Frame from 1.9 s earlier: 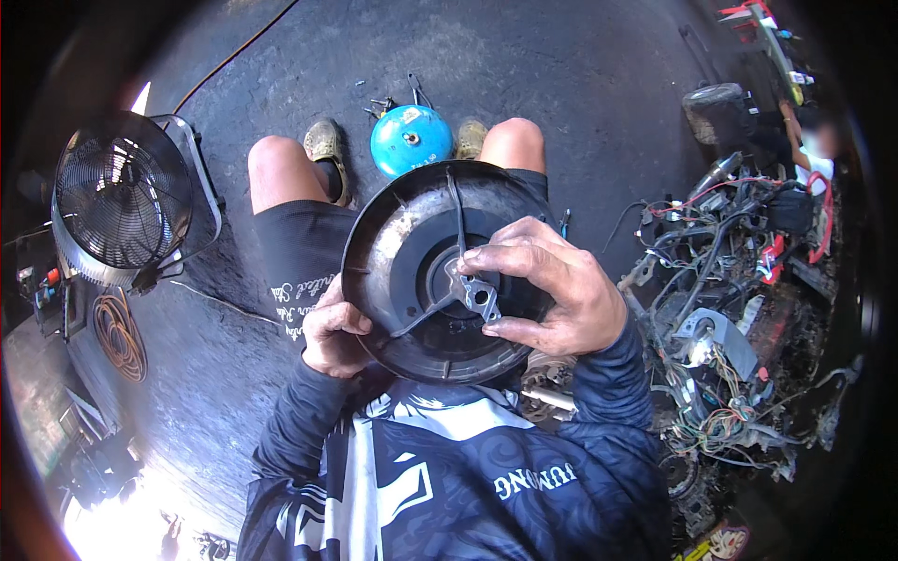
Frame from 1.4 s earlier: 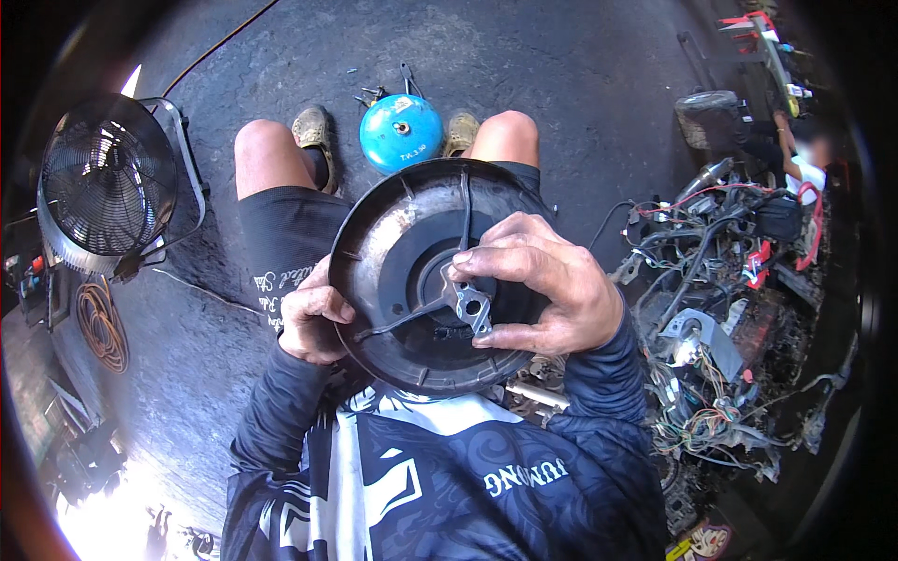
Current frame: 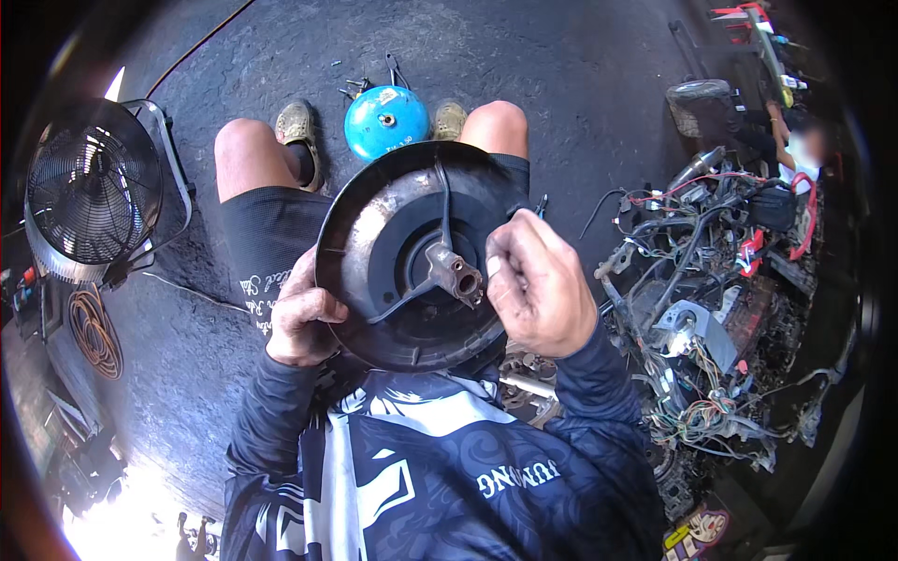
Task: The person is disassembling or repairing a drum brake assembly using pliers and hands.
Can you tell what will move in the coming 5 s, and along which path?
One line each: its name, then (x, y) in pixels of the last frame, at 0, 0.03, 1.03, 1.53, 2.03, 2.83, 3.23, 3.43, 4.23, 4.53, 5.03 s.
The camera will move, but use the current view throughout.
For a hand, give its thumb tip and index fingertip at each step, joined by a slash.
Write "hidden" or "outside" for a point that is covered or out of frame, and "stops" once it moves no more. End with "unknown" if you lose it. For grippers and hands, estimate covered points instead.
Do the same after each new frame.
round black ribbed housing cover: (424, 257) (424, 256) (423, 246) (436, 254) (421, 262) (402, 243) (407, 253) (404, 246) (398, 221) (382, 224) (386, 235)
small gray flange gasket: (524, 270) (525, 269) (541, 266) hidden hidden hidden hidden hidden hidden (492, 253) (502, 255)
left hand: (330, 313)/(359, 228) (330, 312)/(359, 228) (331, 307)/(361, 220) (297, 313)/(340, 220) (323, 298)/(358, 222) (332, 295)/(356, 212) (336, 292)/(358, 216) (335, 287)/(358, 212) (350, 289)/(354, 204) (334, 293)/(335, 205) (336, 295)/(341, 213)
right hand: (496, 262)/(496, 255) (498, 257)/(499, 249) (507, 262)/(514, 254) (488, 324)/(496, 309) (515, 278)/(519, 260) (518, 251)/(512, 223) (524, 246)/(512, 219) (517, 248)/(507, 224) (490, 244)/(489, 219) (479, 245)/(476, 219) (480, 251)/(477, 226)

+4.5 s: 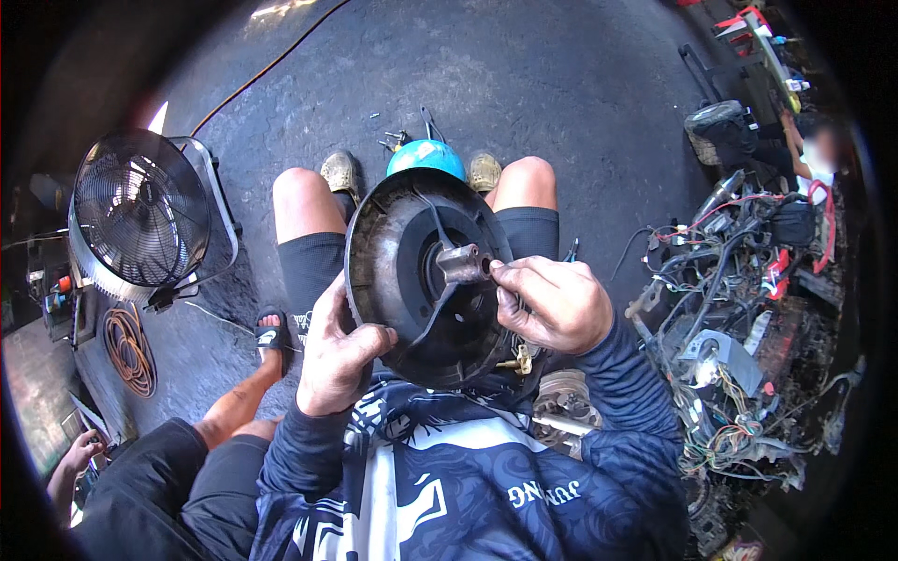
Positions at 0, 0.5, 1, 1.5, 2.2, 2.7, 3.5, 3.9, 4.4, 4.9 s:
round black ribbed housing cover: (429, 278) (432, 287) (438, 273) (485, 225) (593, 278) (602, 288) (608, 295) (609, 300) (602, 290) (499, 244)
small gray flange gasket: (522, 302) (531, 303) (547, 291) hidden hidden hidden hidden hidden hidden hidden
left hand: (389, 335)/(388, 260) (390, 337)/(392, 268) (386, 345)/(387, 266) (429, 219)/(445, 193) (560, 230)/(572, 228) (569, 249)/(579, 243) (582, 258)/(592, 252) (584, 247)/(590, 246) (574, 249)/(581, 247) (401, 264)/(409, 243)
right hand: (511, 295)/(508, 272) (512, 300)/(509, 279) (502, 303)/(509, 269) (575, 302)/(602, 278) outside outside outside outside outside (622, 429)/(624, 421)

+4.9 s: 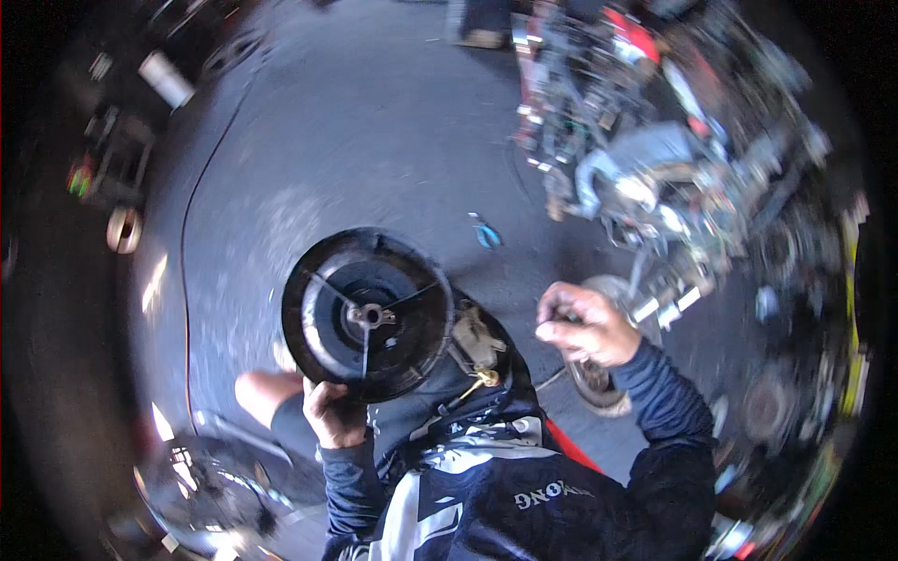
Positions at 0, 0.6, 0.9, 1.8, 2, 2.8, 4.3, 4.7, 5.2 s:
round black ribbed housing cover: (368, 314) (325, 381) (339, 356) (322, 344) (318, 344) (308, 333) (352, 349) stops
left hand: (329, 384)/(322, 370) (350, 450)/(313, 421) (347, 439)/(326, 418) (286, 378)/(292, 383) (284, 383)/(289, 390) (294, 382)/(294, 396) (341, 415)/(329, 396) (342, 410)/(337, 404) (346, 406)/(336, 395)
right hand: (552, 334)/(552, 325) (355, 383)/(341, 366) (360, 366)/(352, 353) (351, 358)/(351, 346) (351, 366)/(347, 348) (385, 227)/(387, 218) (351, 360)/(352, 340) (339, 354)/(358, 334) (335, 351)/(357, 334)

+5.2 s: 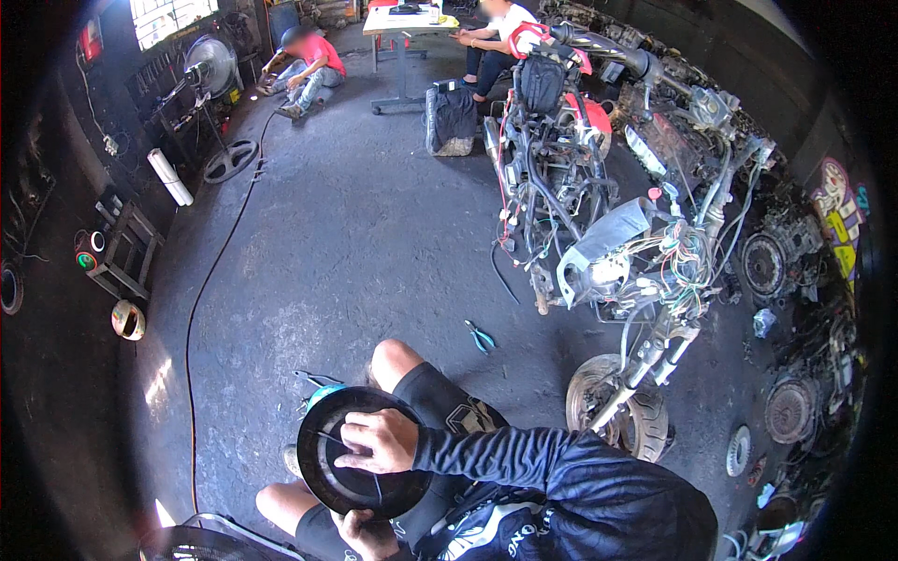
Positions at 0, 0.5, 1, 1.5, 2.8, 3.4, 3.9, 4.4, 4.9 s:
round black ribbed housing cover: (362, 454) (358, 453) (355, 460) (349, 463) (351, 462) (362, 467) (355, 466) (357, 464) (335, 468)
left hand: (357, 510)/(347, 501) (352, 514)/(342, 502) (358, 515)/(336, 489) (357, 518)/(333, 493) (355, 519)/(330, 492) (361, 525)/(339, 496) (357, 524)/(338, 501) (359, 523)/(337, 497) (341, 526)/(326, 513)
right hand: (344, 463)/(363, 447) (355, 464)/(361, 445) (374, 462)/(367, 443) (376, 458)/(367, 442) (384, 457)/(378, 446) (397, 466)/(392, 459) (388, 464)/(387, 453) (389, 460)/(388, 450) (384, 417)/(390, 418)

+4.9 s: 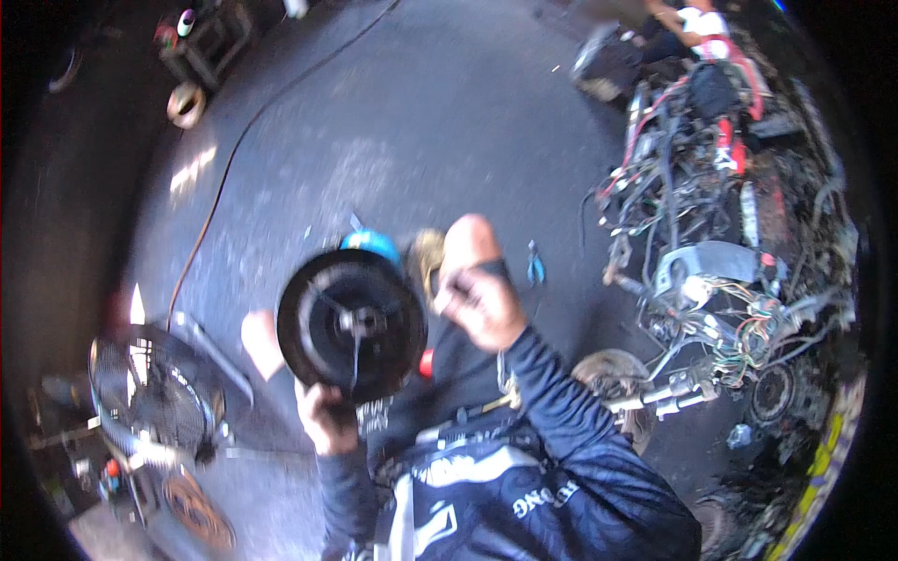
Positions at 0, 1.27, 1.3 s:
round black ribbed housing cover: (352, 325) (386, 329) (386, 328)
left hand: (326, 392)/(316, 370) (370, 402)/(358, 363) (369, 402)/(357, 363)
right hand: (443, 296)/(447, 299) (442, 366)/(425, 335) (443, 365)/(426, 334)

